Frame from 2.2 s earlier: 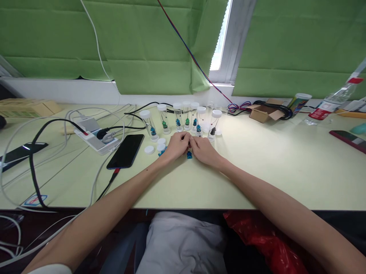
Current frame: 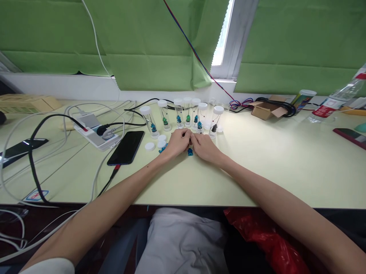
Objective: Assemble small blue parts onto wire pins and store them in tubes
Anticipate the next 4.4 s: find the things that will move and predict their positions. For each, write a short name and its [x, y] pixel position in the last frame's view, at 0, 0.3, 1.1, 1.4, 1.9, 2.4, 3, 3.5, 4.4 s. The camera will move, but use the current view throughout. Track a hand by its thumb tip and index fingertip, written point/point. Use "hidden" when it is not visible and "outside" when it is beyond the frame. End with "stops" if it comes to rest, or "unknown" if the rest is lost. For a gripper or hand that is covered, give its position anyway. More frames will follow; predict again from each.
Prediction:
left hand: [191, 131]/[190, 141] [192, 133]/[190, 142] [191, 132]/[190, 141] [191, 133]/[190, 142] [191, 133]/[191, 142] [192, 133]/[191, 141] [193, 128]/[193, 140] [190, 126]/[194, 134] [189, 124]/[193, 131]
right hand: [192, 136]/[192, 147] [193, 137]/[193, 147] [192, 137]/[192, 147] [192, 137]/[192, 147] [193, 137]/[193, 148] [193, 136]/[194, 147] [192, 132]/[193, 147] [190, 128]/[191, 141] [187, 130]/[192, 139]

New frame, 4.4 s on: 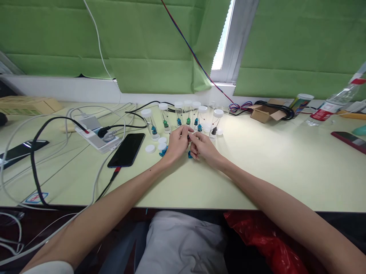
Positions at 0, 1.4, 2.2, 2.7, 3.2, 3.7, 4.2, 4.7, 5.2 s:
right hand: [188, 132]/[192, 141] [194, 128]/[195, 144] [194, 128]/[194, 141] [193, 129]/[194, 143] [191, 129]/[194, 141] [192, 129]/[193, 141] [190, 130]/[192, 142] [192, 130]/[193, 145] [189, 132]/[191, 140]

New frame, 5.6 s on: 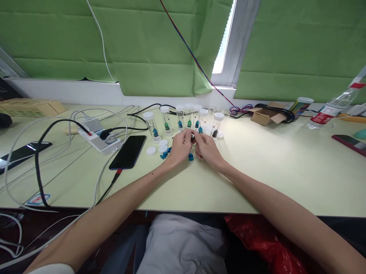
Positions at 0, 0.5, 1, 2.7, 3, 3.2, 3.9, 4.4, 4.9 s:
right hand: [194, 131]/[195, 144] [196, 130]/[196, 144] [195, 131]/[195, 147] [190, 135]/[194, 144] [190, 135]/[195, 144] [190, 135]/[196, 145] [197, 135]/[199, 140] [200, 133]/[200, 138] [202, 132]/[202, 137]

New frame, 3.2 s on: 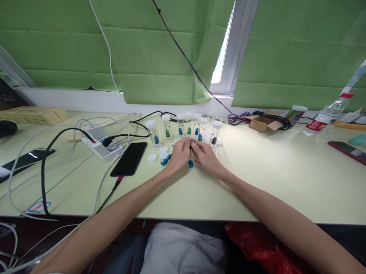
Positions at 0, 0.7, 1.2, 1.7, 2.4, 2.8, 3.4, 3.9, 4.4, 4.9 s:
left hand: [191, 139]/[197, 144] [194, 145]/[193, 151] [191, 151]/[192, 156] [193, 151]/[197, 142] [185, 135]/[188, 141] [187, 137]/[189, 143] [187, 138]/[190, 146] [192, 136]/[190, 147] stops
right hand: [191, 142]/[196, 152] [197, 142]/[199, 147] [200, 140]/[201, 145] [202, 139]/[202, 144] [219, 130]/[222, 124] [212, 132]/[219, 120] [211, 133]/[218, 122] [208, 133]/[216, 125] [226, 126]/[224, 122] [219, 130]/[222, 123]

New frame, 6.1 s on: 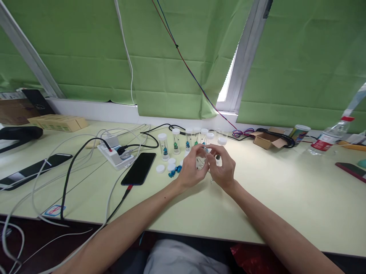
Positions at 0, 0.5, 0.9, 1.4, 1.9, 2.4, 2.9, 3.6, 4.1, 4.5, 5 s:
black part on a wire pin: [197, 165] [197, 165] [196, 166] [209, 150] [206, 152] [200, 154] [196, 156] [195, 158] stops
clear uncapped plastic tube: [207, 152] [187, 148] [187, 149] [190, 150] [195, 155] stops
left hand: [208, 161]/[206, 146] [194, 150]/[190, 143] [194, 152]/[191, 146] [193, 153]/[195, 146] [196, 159]/[201, 151] stops
right hand: [211, 153]/[209, 148] [201, 155]/[199, 151] [200, 158]/[198, 159] [223, 145]/[220, 145] [222, 147]/[218, 146] [216, 148]/[214, 144] [214, 147]/[214, 147] [212, 147]/[213, 148] [214, 146]/[211, 148] [212, 145]/[206, 149] [208, 148]/[200, 150]

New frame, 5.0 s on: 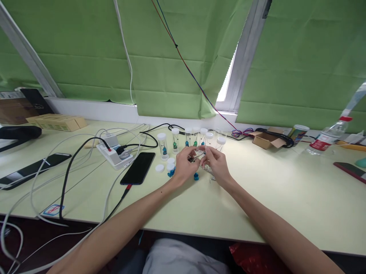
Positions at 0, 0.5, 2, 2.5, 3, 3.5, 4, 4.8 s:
thin wire pin: hidden hidden [200, 163] [200, 162] [205, 149] [202, 150] [203, 152] [201, 153]
left hand: [196, 160]/[200, 152] [196, 160]/[200, 152] [196, 151]/[194, 147] [196, 152]/[195, 146] [196, 156]/[199, 148] [194, 157]/[200, 149] [197, 161]/[205, 153] [197, 159]/[202, 151]
right hand: [207, 148]/[199, 150] [203, 151]/[200, 150] [204, 166]/[200, 166] [203, 164]/[201, 165] [209, 150]/[207, 152] [206, 150]/[203, 153] [207, 150]/[208, 151] [208, 150]/[207, 150]

